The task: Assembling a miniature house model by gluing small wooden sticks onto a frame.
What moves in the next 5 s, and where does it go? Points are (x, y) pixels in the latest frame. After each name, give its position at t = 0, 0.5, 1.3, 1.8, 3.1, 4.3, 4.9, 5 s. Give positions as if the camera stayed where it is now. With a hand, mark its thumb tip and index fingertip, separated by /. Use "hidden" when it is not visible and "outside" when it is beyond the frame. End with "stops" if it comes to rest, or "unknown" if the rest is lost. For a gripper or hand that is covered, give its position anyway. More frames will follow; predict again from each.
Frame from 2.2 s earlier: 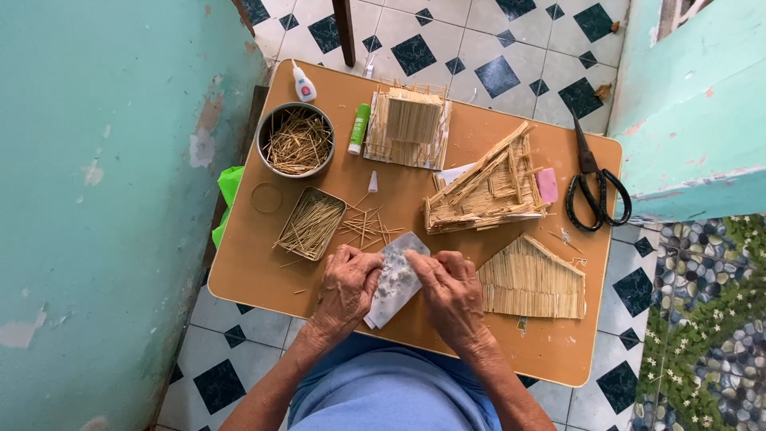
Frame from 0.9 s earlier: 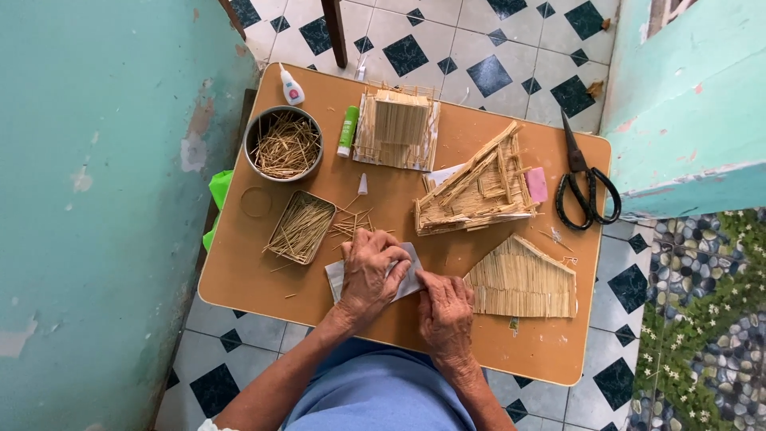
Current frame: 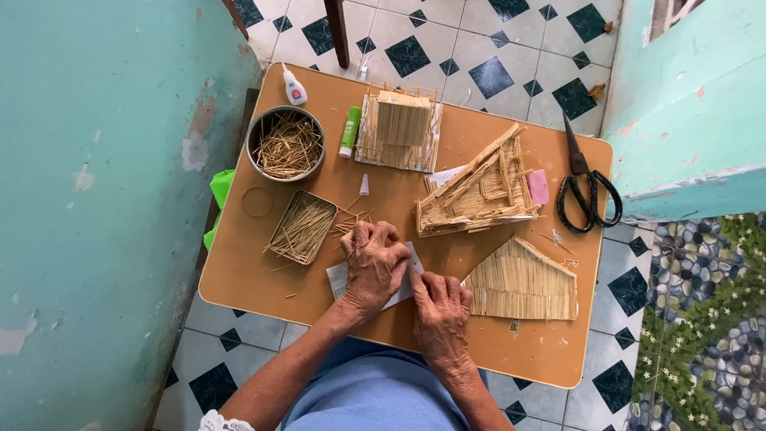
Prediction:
left hand: (407, 260)/(406, 258) (406, 256)/(402, 251) (401, 257)/(398, 231) (400, 257)/(394, 227) (401, 257)/(387, 220) stops
right hand: (421, 294)/(412, 266) (421, 290)/(411, 266) (428, 291)/(409, 269) (423, 299)/(409, 274) (438, 296)/(411, 273) (427, 289)/(404, 267) (421, 293)/(407, 277) (421, 293)/(407, 279)

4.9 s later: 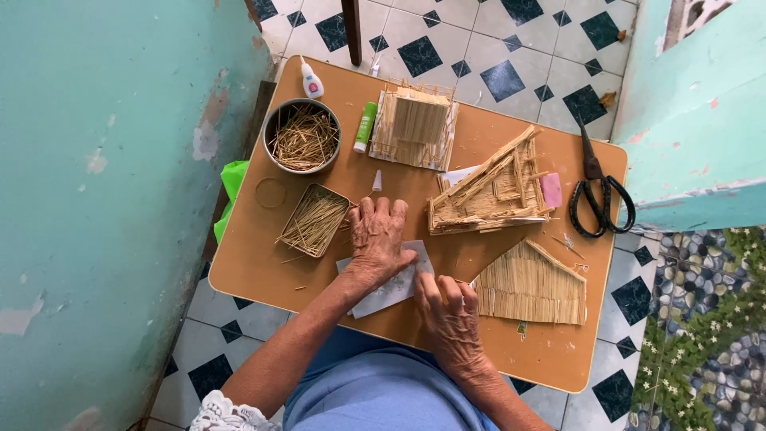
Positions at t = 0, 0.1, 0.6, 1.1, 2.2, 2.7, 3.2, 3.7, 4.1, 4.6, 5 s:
right hand: (430, 290)/(418, 273) (430, 290)/(418, 275) (449, 307)/(419, 280) (434, 288)/(416, 266) (431, 292)/(419, 274) (435, 294)/(415, 268) (436, 295)/(421, 272) (433, 283)/(413, 263) (433, 289)/(421, 270) (440, 302)/(421, 277) (431, 291)/(414, 267)

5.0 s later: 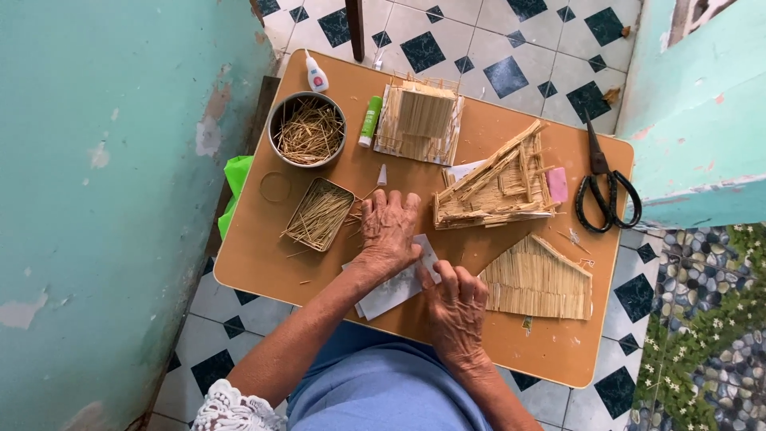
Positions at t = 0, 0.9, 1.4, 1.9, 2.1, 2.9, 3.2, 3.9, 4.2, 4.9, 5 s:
white paper sheet with glue blobs: (393, 279) (388, 275) (386, 267) (379, 253) (379, 255) (377, 254) (377, 255) (381, 253) (384, 252) (377, 256) (378, 256)
left hand: (415, 248)/(411, 209) (416, 249)/(412, 213) (419, 250)/(416, 207) (399, 284)/(401, 272) (398, 297)/(399, 278) (392, 307)/(399, 285) stops
right hand: (437, 285)/(420, 261) (433, 275)/(426, 252) (420, 281)/(425, 257) (433, 291)/(430, 266) (427, 290)/(419, 267) (425, 290)/(406, 277) (437, 285)/(407, 276) (441, 275)/(414, 270) (442, 274)/(416, 269) (448, 281)/(415, 271) (452, 280)/(420, 269)

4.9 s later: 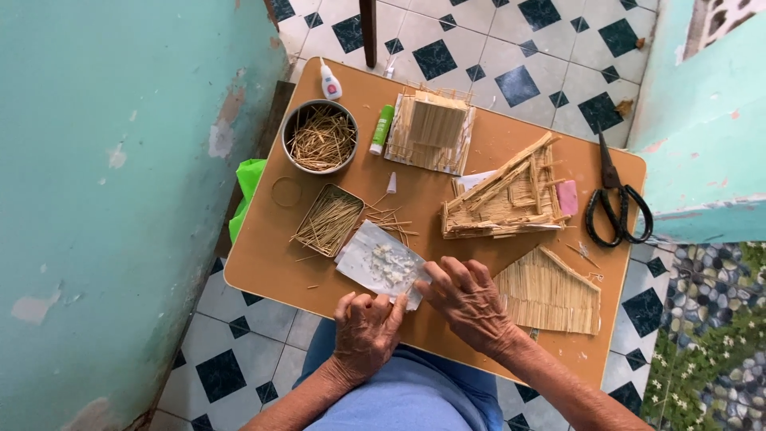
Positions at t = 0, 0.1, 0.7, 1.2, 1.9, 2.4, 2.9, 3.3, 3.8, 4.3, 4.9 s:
left hand: (395, 314)/(404, 297) (392, 316)/(404, 296) (395, 314)/(405, 296) (393, 315)/(403, 293) (397, 317)/(400, 295) (396, 318)/(399, 295) (395, 318)/(398, 298) (394, 317)/(397, 299) (402, 315)/(398, 303) (365, 295)/(363, 291) (360, 285)/(360, 285)
right hand: (453, 291)/(421, 280) (457, 290)/(425, 278) (444, 293)/(418, 280) (413, 298)/(407, 286) (415, 293)/(415, 293) (420, 292)/(422, 280) (403, 295)/(420, 284) (414, 304)/(423, 299) (418, 311)/(422, 310) (426, 307)/(428, 290) (422, 282)/(436, 274)

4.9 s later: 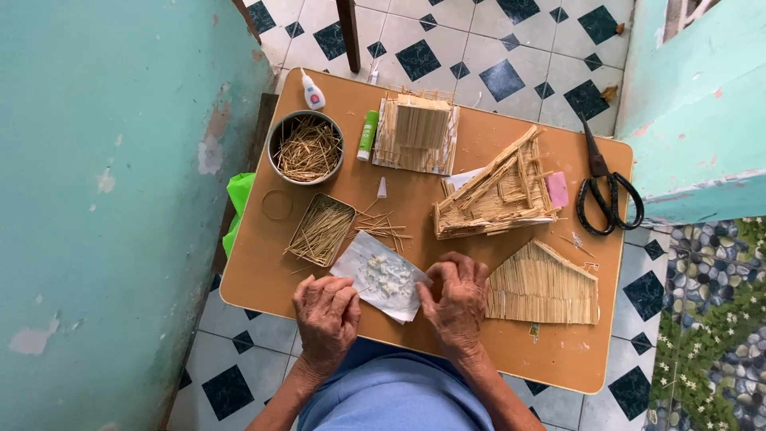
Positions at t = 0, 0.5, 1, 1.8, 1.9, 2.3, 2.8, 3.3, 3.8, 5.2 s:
single thin wooden stick: hidden hidden hidden (357, 298) (360, 301) (487, 296) (487, 308) (485, 302) (482, 302) (493, 303)
left hand: (357, 292)/(357, 292) (355, 293)/(356, 293) (352, 295)/(355, 294) (353, 301)/(354, 299) (356, 304)/(356, 302) (478, 297)/(477, 303) (483, 289)/(489, 288) (473, 300)/(476, 296) (473, 309)/(479, 298) (477, 301)/(488, 296)
right hand: (419, 284)/(433, 275) (429, 278)/(432, 279) (433, 277)/(436, 283) (449, 264)/(454, 266) (458, 267)/(464, 272) (500, 300)/(496, 294) (490, 315)/(497, 310) (476, 310)/(490, 312) (477, 310)/(488, 310) (496, 319)/(504, 315)

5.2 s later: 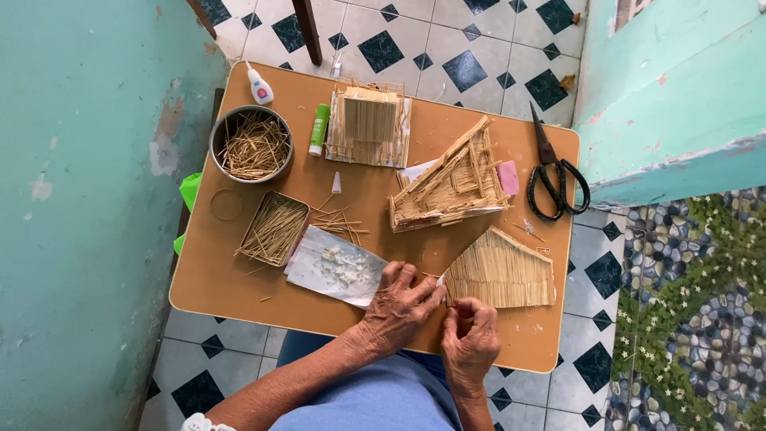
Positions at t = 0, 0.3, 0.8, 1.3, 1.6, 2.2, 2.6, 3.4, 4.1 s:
left hand: (431, 292)/(441, 287) (432, 291)/(439, 287) (436, 298)/(443, 289) (434, 298)/(443, 289) (437, 296)/(443, 290) (436, 299)/(447, 287) (433, 299)/(445, 279) (425, 300)/(441, 275) (425, 298)/(449, 272)
right hand: (454, 308)/(460, 304) (450, 305)/(457, 298) (450, 305)/(459, 296) (455, 310)/(462, 301) (449, 307)/(452, 298) (450, 307)/(455, 296) (451, 310)/(455, 297) (518, 295)/(526, 278) (533, 279)/(558, 258)

